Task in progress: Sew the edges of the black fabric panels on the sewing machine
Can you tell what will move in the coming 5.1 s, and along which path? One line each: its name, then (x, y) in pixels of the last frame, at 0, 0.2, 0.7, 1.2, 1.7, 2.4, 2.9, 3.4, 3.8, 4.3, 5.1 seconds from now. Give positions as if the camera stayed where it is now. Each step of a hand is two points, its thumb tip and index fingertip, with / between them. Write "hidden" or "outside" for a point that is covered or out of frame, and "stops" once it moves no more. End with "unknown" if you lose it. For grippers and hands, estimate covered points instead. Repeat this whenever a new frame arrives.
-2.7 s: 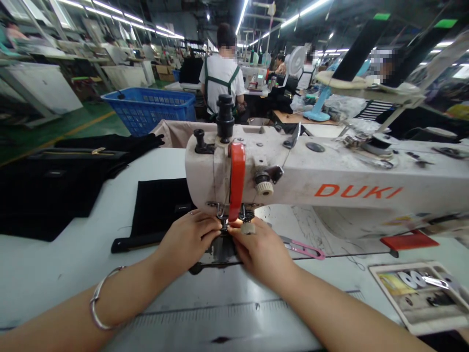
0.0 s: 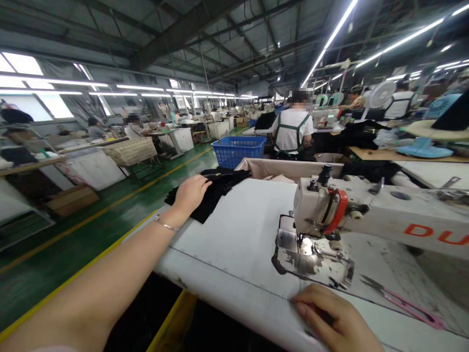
black fabric panel with zipper: (205, 194) (202, 248) (210, 297) (253, 317) (252, 324) (239, 275) (247, 264) (250, 259) (251, 260) (251, 257) (249, 256)
left hand: (215, 186)/(212, 183) (235, 220)/(237, 225) (249, 285)/(242, 269) (255, 307)/(256, 283) (260, 312)/(262, 300) (281, 243)/(275, 240) (291, 249)/(299, 245) (295, 253)/(302, 251) (296, 253)/(302, 251) (296, 251)/(302, 250) (278, 283)/(298, 273)
right hand: (300, 305)/(292, 310) (299, 296)/(289, 300) (284, 317)/(279, 300) (306, 348)/outside (316, 350)/outside (281, 280)/(283, 285) (301, 272)/(299, 273) (307, 275)/(303, 279) (309, 276)/(305, 280) (308, 276)/(304, 281) (325, 256)/(327, 256)

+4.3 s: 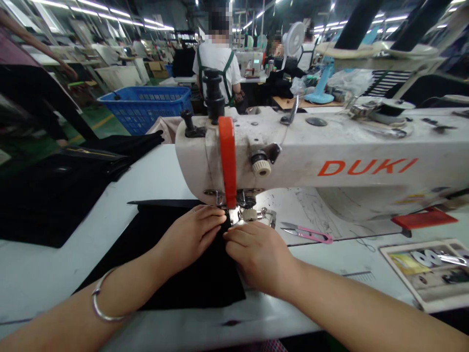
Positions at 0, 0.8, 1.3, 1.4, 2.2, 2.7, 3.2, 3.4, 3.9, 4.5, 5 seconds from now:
black fabric panel with zipper: (170, 254) (165, 257) (168, 256) (168, 256) (170, 256) (169, 255) (170, 257) (170, 258) (170, 258) (170, 241) (173, 240)
left hand: (220, 227)/(228, 221) (198, 279)/(221, 256) (194, 265)/(207, 243) (193, 265)/(206, 242) (196, 287)/(229, 269) (193, 289)/(222, 265) (199, 300)/(231, 276) (203, 301)/(232, 277) (205, 309)/(236, 298) (209, 286)/(232, 281) (209, 289)/(232, 285)
right hand: (233, 252)/(230, 258) (250, 219)/(253, 217) (242, 310)/(229, 304) (238, 319)/(224, 307) (231, 330)/(234, 334) (235, 325)/(234, 322) (242, 324)/(241, 329) (242, 327)/(240, 330) (246, 320)/(240, 321) (241, 297)/(234, 294) (246, 302)/(234, 298)

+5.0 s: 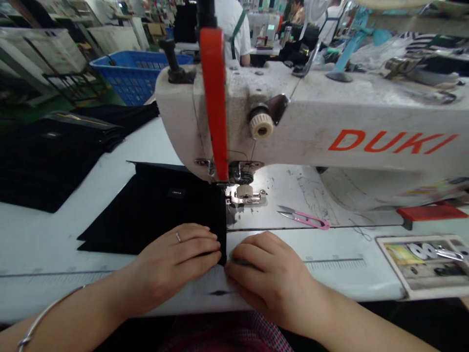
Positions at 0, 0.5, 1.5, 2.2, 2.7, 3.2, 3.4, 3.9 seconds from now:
black fabric panel with zipper: (164, 213) (165, 206) (161, 165) (150, 178) (171, 261) (174, 264) (170, 264) (169, 268)
left hand: (200, 261)/(223, 259) (204, 254)/(222, 255) (213, 193)/(220, 196) (202, 190)/(220, 191) (205, 208)/(222, 213) (215, 210)/(224, 211) (211, 304)/(226, 250) unknown
right hand: (235, 275)/(223, 271) (230, 269)/(220, 264) (228, 231)/(222, 215) (227, 227)/(219, 216) (220, 250)/(210, 227) (222, 249)/(214, 232) (222, 297)/(214, 269) (235, 348)/outside

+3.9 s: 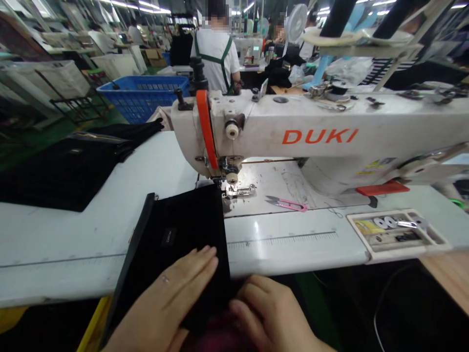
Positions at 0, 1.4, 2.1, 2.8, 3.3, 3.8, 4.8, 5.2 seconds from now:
black fabric panel with zipper: (178, 249) (183, 252) (183, 252) (184, 250) (180, 233) (183, 210) (183, 178) (182, 167)
right hand: (233, 305)/(235, 314) (218, 331)/(225, 337) (224, 321)/(225, 334) (232, 328)/(223, 329) (226, 288)/(216, 297) (227, 251)/(220, 257) (227, 220)/(216, 210) (227, 214)/(220, 207)

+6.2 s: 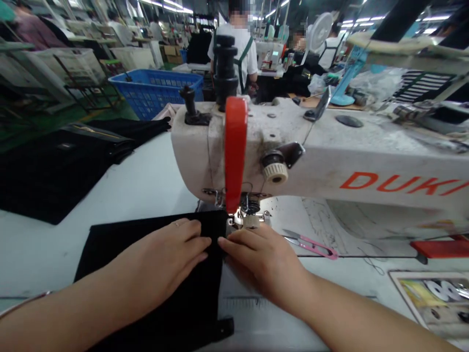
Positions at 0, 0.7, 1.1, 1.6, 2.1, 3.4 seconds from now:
black fabric panel with zipper: (155, 279) (156, 278) (160, 275) (158, 270) (165, 240) (169, 196)
left hand: (203, 252)/(214, 247) (212, 257)/(226, 235) (204, 339)/(228, 297) (210, 333)/(228, 298) (219, 279)/(229, 258) (214, 225)/(219, 224)
right hand: (231, 253)/(219, 242) (236, 273)/(231, 275) (237, 317)/(245, 346) (244, 310)/(226, 299) (239, 266)/(222, 259) (242, 230)/(246, 230)

